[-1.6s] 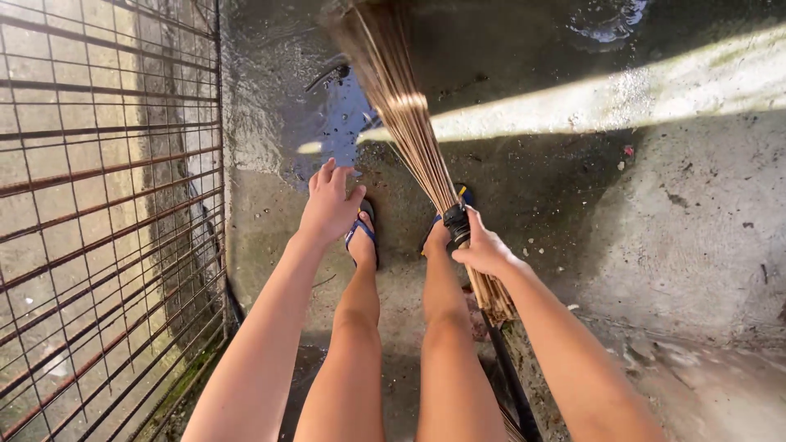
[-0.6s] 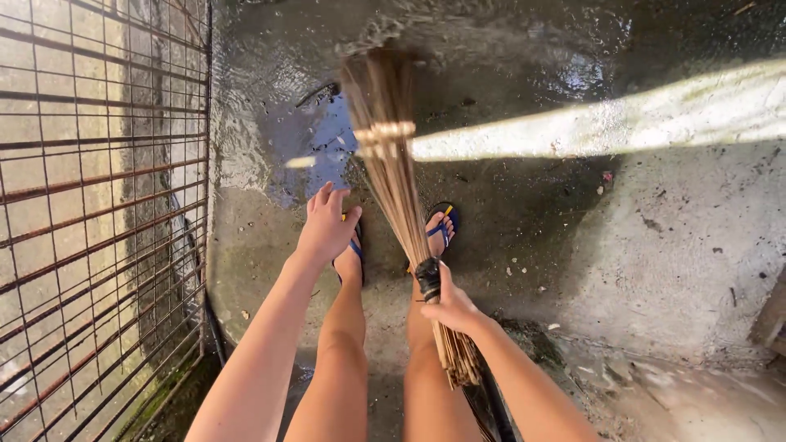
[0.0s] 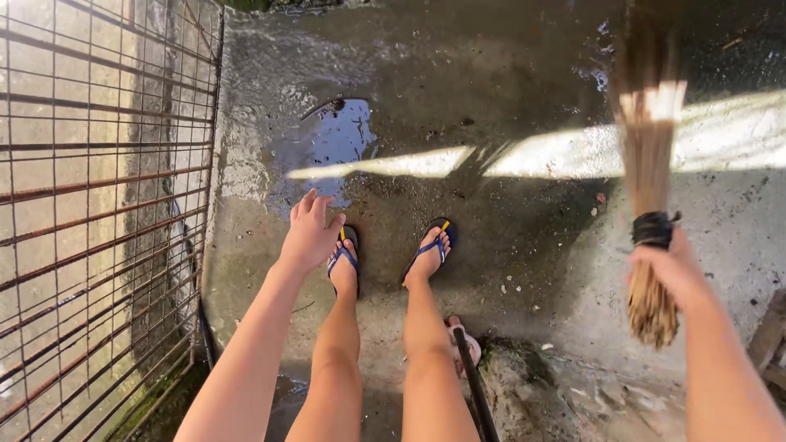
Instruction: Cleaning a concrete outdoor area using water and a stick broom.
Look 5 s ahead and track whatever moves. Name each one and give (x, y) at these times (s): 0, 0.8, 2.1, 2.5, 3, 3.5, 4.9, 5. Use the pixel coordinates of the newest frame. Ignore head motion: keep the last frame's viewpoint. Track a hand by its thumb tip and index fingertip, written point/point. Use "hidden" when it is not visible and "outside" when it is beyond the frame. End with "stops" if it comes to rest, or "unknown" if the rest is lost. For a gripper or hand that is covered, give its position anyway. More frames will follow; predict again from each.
stick broom with black binding: (648, 178) (436, 180) (567, 342) (480, 324) (511, 299) (430, 271) (576, 191) (543, 178)
left hand: (341, 217)/(328, 197) (344, 222)/(332, 201) (405, 265)/(398, 242) (421, 285)/(414, 263) (382, 287)/(375, 266) (334, 287)/(325, 266) (355, 214)/(348, 197) (352, 211)/(346, 195)
right hand: (628, 259)/(650, 231) (481, 296)/(496, 240) (504, 380)/(529, 365) (474, 428)/(497, 374) (475, 361)/(502, 327) (432, 375)/(457, 321) (542, 239)/(569, 224) (511, 224)/(538, 210)

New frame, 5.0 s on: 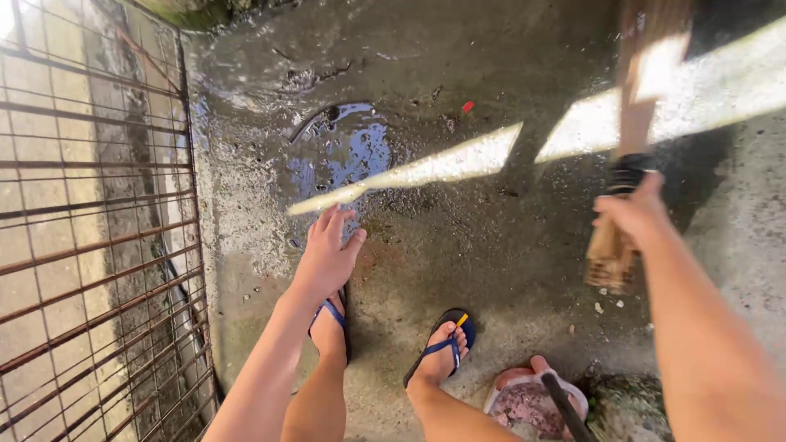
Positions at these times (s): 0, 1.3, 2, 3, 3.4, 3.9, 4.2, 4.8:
stick broom with black binding: (635, 129) (522, 160) (429, 201) (347, 208) (452, 198) (592, 193) (361, 218) (521, 267)
left hand: (361, 234)/(349, 213) (378, 221)/(368, 203) (400, 242)/(389, 222) (378, 246)/(365, 226) (377, 246)/(363, 223) (363, 238)/(350, 219) (365, 247)/(353, 228) (354, 279)/(338, 251)
right hand: (598, 208)/(637, 179) (498, 239)/(536, 197) (536, 315)/(535, 261) (394, 319)/(406, 280) (519, 315)/(530, 276) (553, 260)/(577, 245) (397, 323)/(412, 296) (544, 417)/(567, 377)

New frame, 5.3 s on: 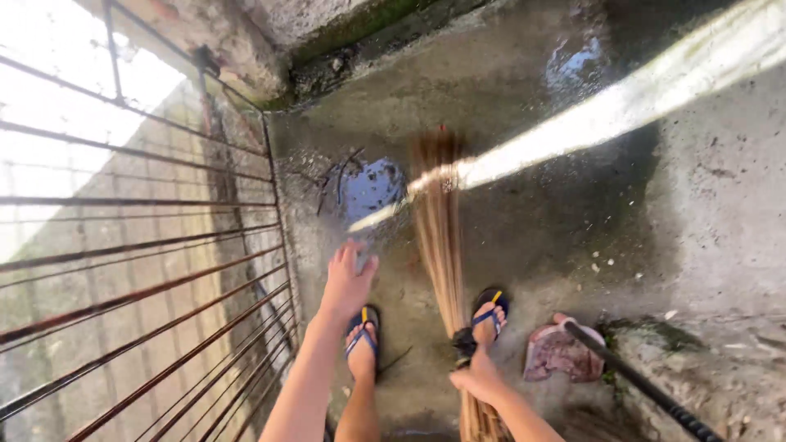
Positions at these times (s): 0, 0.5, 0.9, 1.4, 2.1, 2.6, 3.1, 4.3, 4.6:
stick broom with black binding: (448, 292) (395, 320) (489, 342) (388, 395) outside outside outside outside outside
left hand: (373, 260)/(361, 243) (314, 272)/(306, 255) (331, 291)/(323, 270) (361, 293)/(354, 270) (602, 249)/(581, 219) outside/(772, 160) outside outside outside
right hand: (457, 379)/(471, 349) (432, 439)/(437, 394) (453, 415)/(486, 381) outside/(440, 440) outside outside outside outside outside

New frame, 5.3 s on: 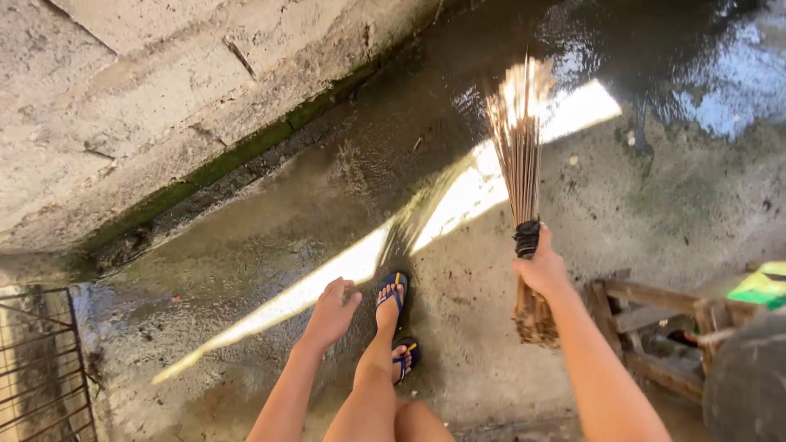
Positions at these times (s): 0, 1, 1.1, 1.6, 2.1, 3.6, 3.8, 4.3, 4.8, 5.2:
stick broom with black binding: (526, 209) (398, 219) (388, 239) (490, 188) (698, 77) outside outside outside outside outside
left hand: (358, 293)/(350, 281) (340, 263)/(332, 257) (340, 260)/(333, 254) (373, 225)/(365, 216) (496, 98)/(481, 81) outside outside outside outside outside
right hand: (514, 269)/(543, 226) (423, 267)/(422, 228) (424, 279)/(416, 239) (495, 233)/(503, 209) (708, 104)/(683, 108) outside outside outside outside outside

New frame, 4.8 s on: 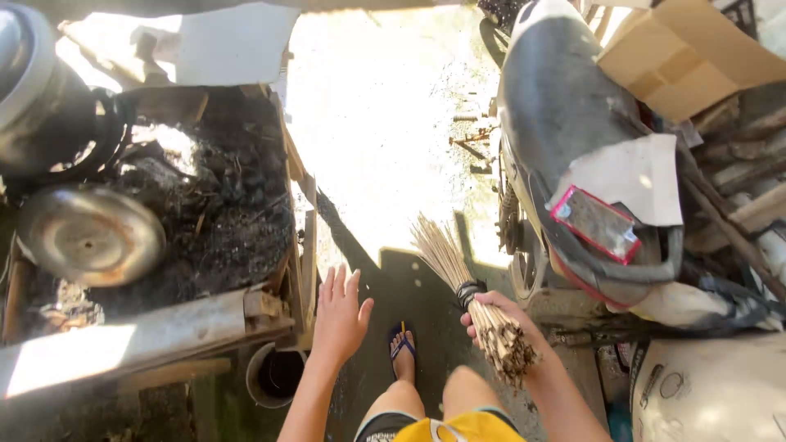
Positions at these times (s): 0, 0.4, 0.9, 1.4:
stick broom with black binding: (467, 289) (444, 150) (436, 13) outside
left hand: (369, 296)/(355, 267) (368, 177)/(356, 153) (379, 56)/(365, 44) outside
right hand: (480, 290)/(471, 305) (454, 150)/(449, 162) (444, 11)/(439, 25) outside

